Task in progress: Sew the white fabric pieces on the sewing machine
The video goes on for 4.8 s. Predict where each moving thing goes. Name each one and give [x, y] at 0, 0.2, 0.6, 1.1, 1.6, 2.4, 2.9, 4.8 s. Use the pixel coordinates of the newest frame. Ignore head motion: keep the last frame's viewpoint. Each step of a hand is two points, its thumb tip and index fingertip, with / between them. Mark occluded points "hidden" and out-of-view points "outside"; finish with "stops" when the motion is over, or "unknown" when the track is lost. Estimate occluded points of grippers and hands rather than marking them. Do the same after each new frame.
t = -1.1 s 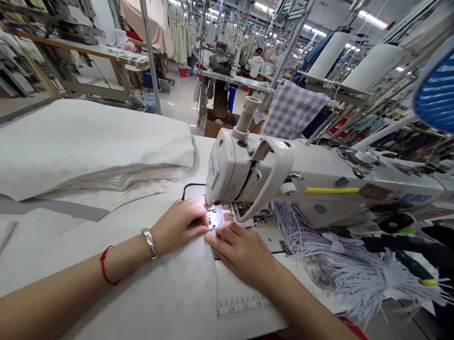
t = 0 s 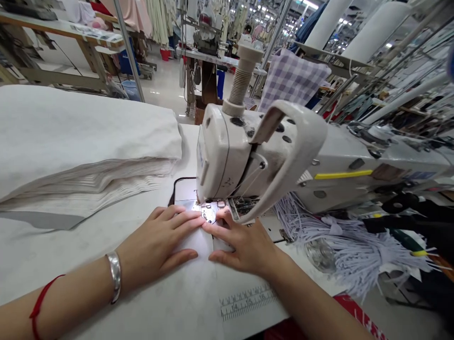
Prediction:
white fabric piece: [135, 288] [137, 293] [132, 294] [133, 283] [128, 286] [119, 272] [112, 271] [14, 311]
left hand: [197, 250]/[206, 223] [196, 253]/[205, 224] [196, 259]/[204, 223] [194, 253]/[204, 221] [192, 253]/[204, 226] [193, 250]/[203, 231] [193, 257]/[203, 232] [184, 256]/[193, 223]
right hand: [207, 258]/[204, 225] [203, 243]/[207, 221] [211, 221]/[211, 223] [209, 214]/[210, 219] [192, 226]/[208, 235] [205, 230]/[206, 241] [206, 232]/[206, 242] unknown

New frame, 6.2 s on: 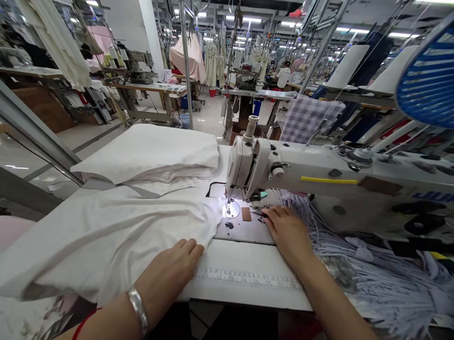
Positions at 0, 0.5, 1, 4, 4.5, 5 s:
white fabric piece: [117, 241] [99, 246] [96, 240] hidden [98, 231] [112, 229]
metal thread snips: [261, 216] [259, 217] [209, 212] hidden [199, 223] [200, 222]
left hand: [188, 257]/[199, 259] [190, 234]/[192, 240] [187, 230]/[187, 231] unknown
right hand: [267, 216]/[262, 212] [265, 219]/[259, 220] [201, 217]/[200, 223] unknown

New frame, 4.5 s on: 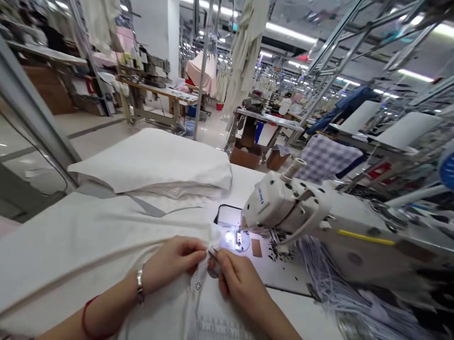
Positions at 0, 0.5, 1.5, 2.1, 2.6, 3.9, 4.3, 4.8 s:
white fabric piece: [99, 260] [117, 257] [120, 257] [115, 262] [118, 264] [155, 277] [181, 275] [190, 269]
metal thread snips: [214, 257] [215, 255] [216, 258] [229, 280] [227, 255] [241, 289] [245, 277] [246, 269]
left hand: [209, 254]/[211, 266] [210, 253]/[211, 264] [211, 257]/[212, 268] [213, 251]/[206, 258] [212, 258]/[209, 265] [226, 265]/[239, 249] [235, 252]/[237, 231] [236, 245]/[233, 232]
right hand: [217, 250]/[211, 271] [219, 251]/[214, 273] [219, 251]/[213, 275] [212, 287]/[211, 296] [218, 257]/[219, 265] [248, 284]/[237, 264] [243, 269]/[240, 253] [240, 260]/[239, 247]

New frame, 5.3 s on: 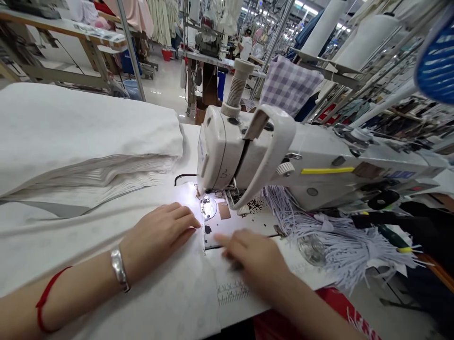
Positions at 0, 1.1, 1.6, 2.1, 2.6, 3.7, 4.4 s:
white fabric piece: [124, 269] [119, 289] [117, 288] [115, 295] [114, 297] [112, 299] [116, 296]
metal thread snips: [231, 262] [217, 327] [220, 327] [220, 332] stops
left hand: [195, 229]/[198, 231] [201, 232]/[199, 237] [210, 256]/[200, 264] [207, 235]/[204, 240] [201, 230]/[200, 235] [201, 239]/[196, 249] [215, 245]/[206, 252]
right hand: [231, 243]/[223, 236] [209, 304]/[201, 282] [209, 304]/[204, 272] [217, 304]/[209, 280] stops

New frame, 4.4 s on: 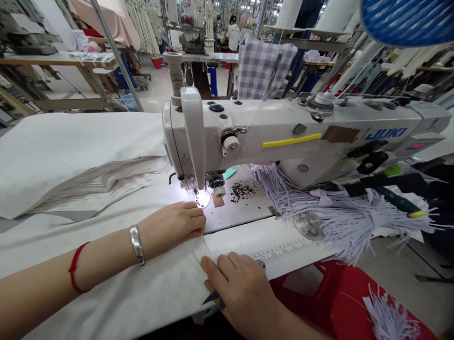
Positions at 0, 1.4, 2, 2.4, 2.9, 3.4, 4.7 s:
white fabric piece: [117, 274] [116, 272] [112, 265] [112, 265] [117, 273] [131, 267] [127, 256]
metal thread snips: [214, 300] [224, 263] hidden hidden hidden hidden hidden
left hand: [205, 229]/[198, 237] [161, 171]/[157, 181] [160, 171]/[158, 183] [157, 172]/[155, 182] [164, 203]/[173, 194] [185, 236]/[194, 212] [183, 227]/[193, 209]
right hand: [211, 277]/[203, 260] [209, 247]/[209, 234] [207, 206]/[209, 197] [205, 207]/[206, 198] [204, 207]/[213, 206] [202, 208]/[204, 210] [188, 214]/[203, 211]

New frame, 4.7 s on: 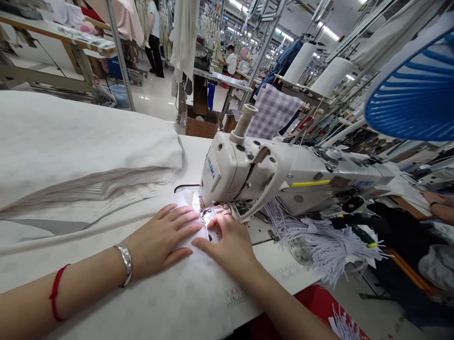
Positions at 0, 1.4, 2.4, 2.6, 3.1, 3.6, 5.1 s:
white fabric piece: [135, 283] [138, 283] [135, 266] [135, 261] [128, 257] [116, 253] [107, 244]
left hand: [193, 248]/[204, 228] [192, 253]/[204, 233] [193, 255]/[208, 234] [197, 265]/[208, 235] [194, 259]/[207, 237] [198, 267]/[207, 236] [193, 245]/[206, 237]
right hand: [198, 234]/[212, 231] [207, 231]/[212, 245] [207, 235]/[213, 247] [209, 235]/[213, 248] [208, 238]/[213, 249] [209, 238]/[211, 249] [209, 232]/[209, 237]

